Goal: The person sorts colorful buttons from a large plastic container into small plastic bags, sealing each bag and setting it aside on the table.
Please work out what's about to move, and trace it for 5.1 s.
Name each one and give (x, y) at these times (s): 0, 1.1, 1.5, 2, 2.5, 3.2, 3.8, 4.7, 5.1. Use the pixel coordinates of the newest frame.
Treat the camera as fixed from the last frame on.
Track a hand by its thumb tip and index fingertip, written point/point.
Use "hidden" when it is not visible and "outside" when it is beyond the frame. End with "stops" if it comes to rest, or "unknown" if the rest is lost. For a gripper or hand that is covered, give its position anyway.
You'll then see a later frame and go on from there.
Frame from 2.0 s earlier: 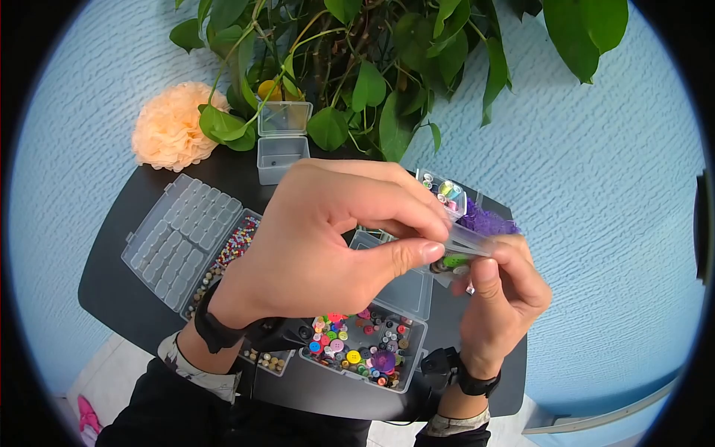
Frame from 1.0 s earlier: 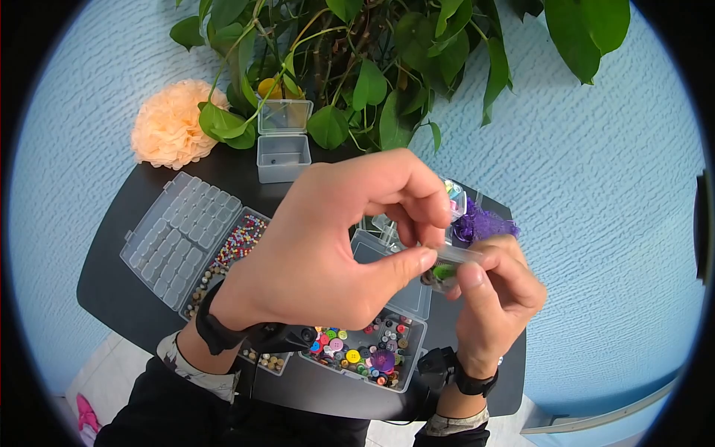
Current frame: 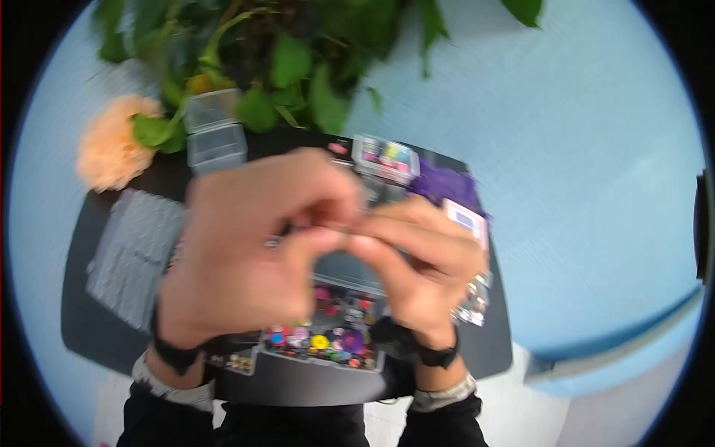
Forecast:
small clear zip bag filled with buttons: (400, 266) (456, 270) hidden hidden hidden hidden hidden hidden hidden
empty small clear zip bag: hidden hidden hidden hidden (394, 188) (361, 217) (361, 214) (366, 191) (368, 188)
left hand: (315, 234)/(328, 219) (280, 239)/(291, 218) (279, 243)/(285, 225) (272, 239)/(277, 219) (297, 208)/(304, 185) (338, 204)/(347, 199) (342, 223)/(361, 185) (343, 208)/(357, 165) (342, 211)/(354, 161)
right hand: (352, 239)/(357, 228) (471, 262)/(471, 261) (392, 225)/(394, 210) (389, 226)/(388, 215) (404, 189)/(402, 190) (383, 224)/(387, 215) (388, 229)/(392, 181) (364, 219)/(373, 200) (365, 222)/(370, 206)

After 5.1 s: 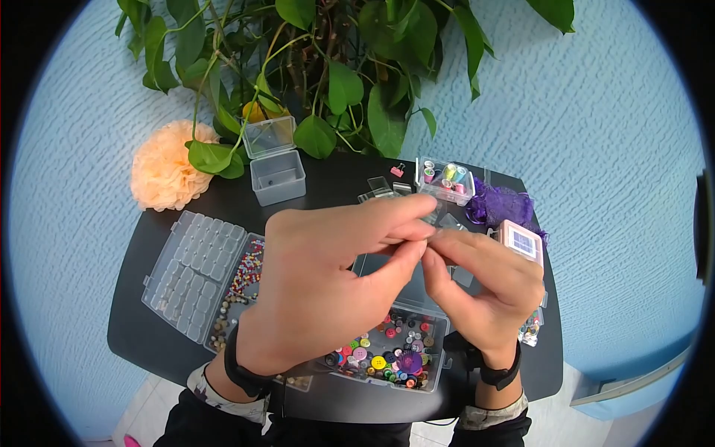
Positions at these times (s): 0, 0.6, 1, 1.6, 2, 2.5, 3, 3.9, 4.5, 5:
empty small clear zip bag: (433, 221) (431, 223) (445, 226) (437, 239) (451, 227) (436, 244) (442, 227) (443, 231) (438, 234) (429, 250)
left hand: (410, 244)/(421, 197) (403, 242)/(419, 202) (406, 248)/(421, 213) (410, 248)/(414, 226) (415, 251)/(417, 228) (415, 265)/(420, 236) (417, 257)/(411, 246) (409, 269)/(410, 233) (408, 274)/(415, 226) (400, 274)/(418, 234)
right hand: (431, 253)/(435, 238) (425, 253)/(430, 240) (423, 257)/(426, 247) (428, 255)/(435, 245) (429, 257)/(437, 248) (425, 271)/(433, 264) (430, 268)/(443, 256) (440, 266)/(451, 255) (429, 277)/(439, 263) (425, 279)/(433, 262)

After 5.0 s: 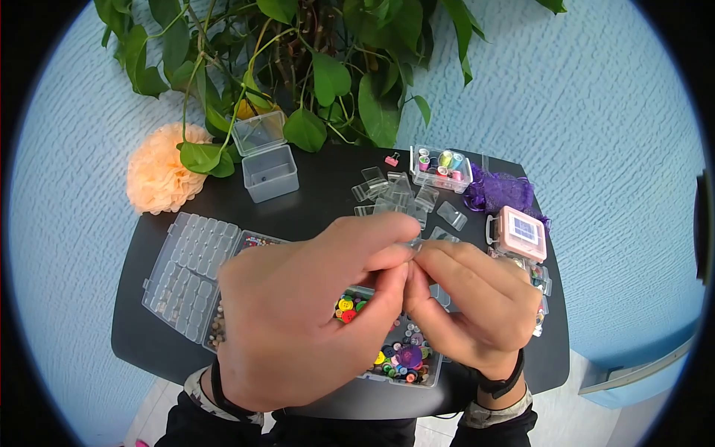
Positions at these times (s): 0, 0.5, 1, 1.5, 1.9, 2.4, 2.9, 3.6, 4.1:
empty small clear zip bag: (413, 239) (418, 225) (425, 166) (459, 220) (449, 259) (436, 232) (412, 262) (428, 272) (423, 310)
left hand: (383, 266)/(397, 222) (386, 269)/(393, 244) (384, 226)/(358, 155) (378, 256)/(402, 215) (415, 314)/(420, 171) (388, 222)/(372, 169) (381, 295)/(394, 281) (393, 298)/(416, 258) (405, 333)/(419, 287)
right hand: (412, 270)/(419, 252) (413, 268)/(422, 256) (463, 243)/(470, 220) (441, 274)/(446, 269) (419, 327)/(425, 320) (433, 264)/(427, 256) (414, 284)/(409, 274) (429, 292)/(422, 288) (437, 297)/(422, 295)

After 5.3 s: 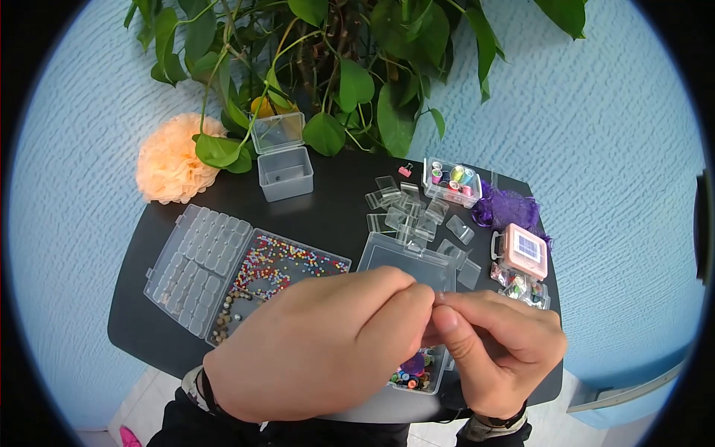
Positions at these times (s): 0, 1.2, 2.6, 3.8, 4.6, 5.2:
empty small clear zip bag: (438, 297) (470, 284) (494, 266) (488, 310) (468, 316) (456, 324)
left hand: (392, 321)/(410, 308) (427, 324)/(439, 295) (420, 312)/(444, 287) (425, 312)/(438, 311) (451, 305)/(405, 265) (419, 283)/(408, 233)
right hand: (433, 313)/(435, 298) (439, 321)/(446, 300) (451, 316)/(459, 296) (467, 314)/(477, 287) (460, 330)/(470, 299) (448, 328)/(450, 309)

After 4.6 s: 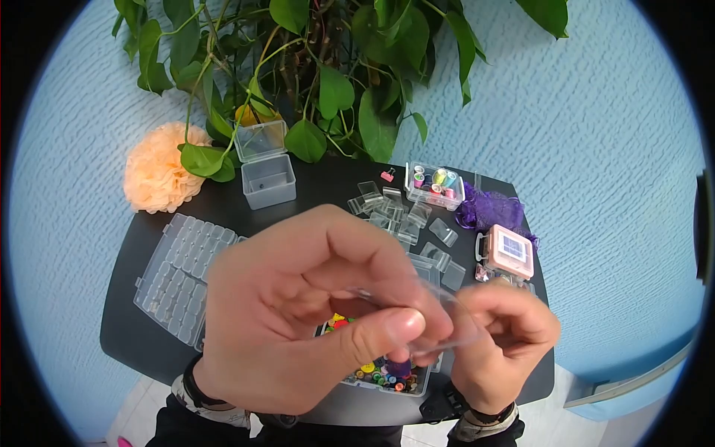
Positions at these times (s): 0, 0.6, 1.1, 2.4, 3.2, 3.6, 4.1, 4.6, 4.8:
empty small clear zip bag: (438, 318) (431, 327) (406, 349) (422, 330) (409, 312) (431, 300) (422, 284) (421, 342) (420, 363)
left hand: (416, 309)/(370, 270) (389, 287)/(368, 239) (400, 347)/(394, 330) (376, 360)/(385, 338) (367, 343)/(377, 327) (383, 340)/(391, 325) (367, 327)/(386, 309) (386, 357)/(418, 309) (399, 342)/(437, 308)
right hand: (434, 332)/(443, 302) (423, 331)/(424, 312) (411, 342)/(412, 324) (407, 361)/(411, 338) (393, 337)/(399, 319) (414, 333)/(418, 317) (398, 323)/(402, 308) (426, 353)/(416, 366) (426, 361)/(416, 364)

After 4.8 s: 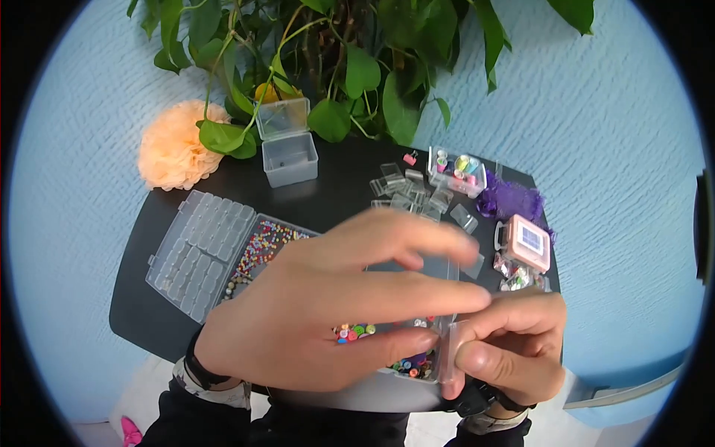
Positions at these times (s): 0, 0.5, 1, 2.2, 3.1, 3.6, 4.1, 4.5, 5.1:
empty small clear zip bag: (450, 349) (403, 415) (408, 407) (396, 382) (395, 385) (399, 400) (414, 375) (416, 398) (425, 400)
left hand: (430, 327)/(473, 293) (390, 414)/(402, 395) (399, 411)/(401, 396) (375, 400)/(379, 388) (368, 408)/(383, 388) (380, 401)/(384, 378) (380, 396)/(389, 379) (380, 413)/(391, 368) (385, 418)/(389, 397)
right hand: (457, 347)/(446, 350) (413, 406)/(399, 405) (416, 404)/(409, 400) (389, 403)/(395, 391) (391, 408)/(392, 396) (395, 407)/(392, 399) (395, 414)/(397, 396) (416, 404)/(402, 399) (423, 405)/(404, 402)

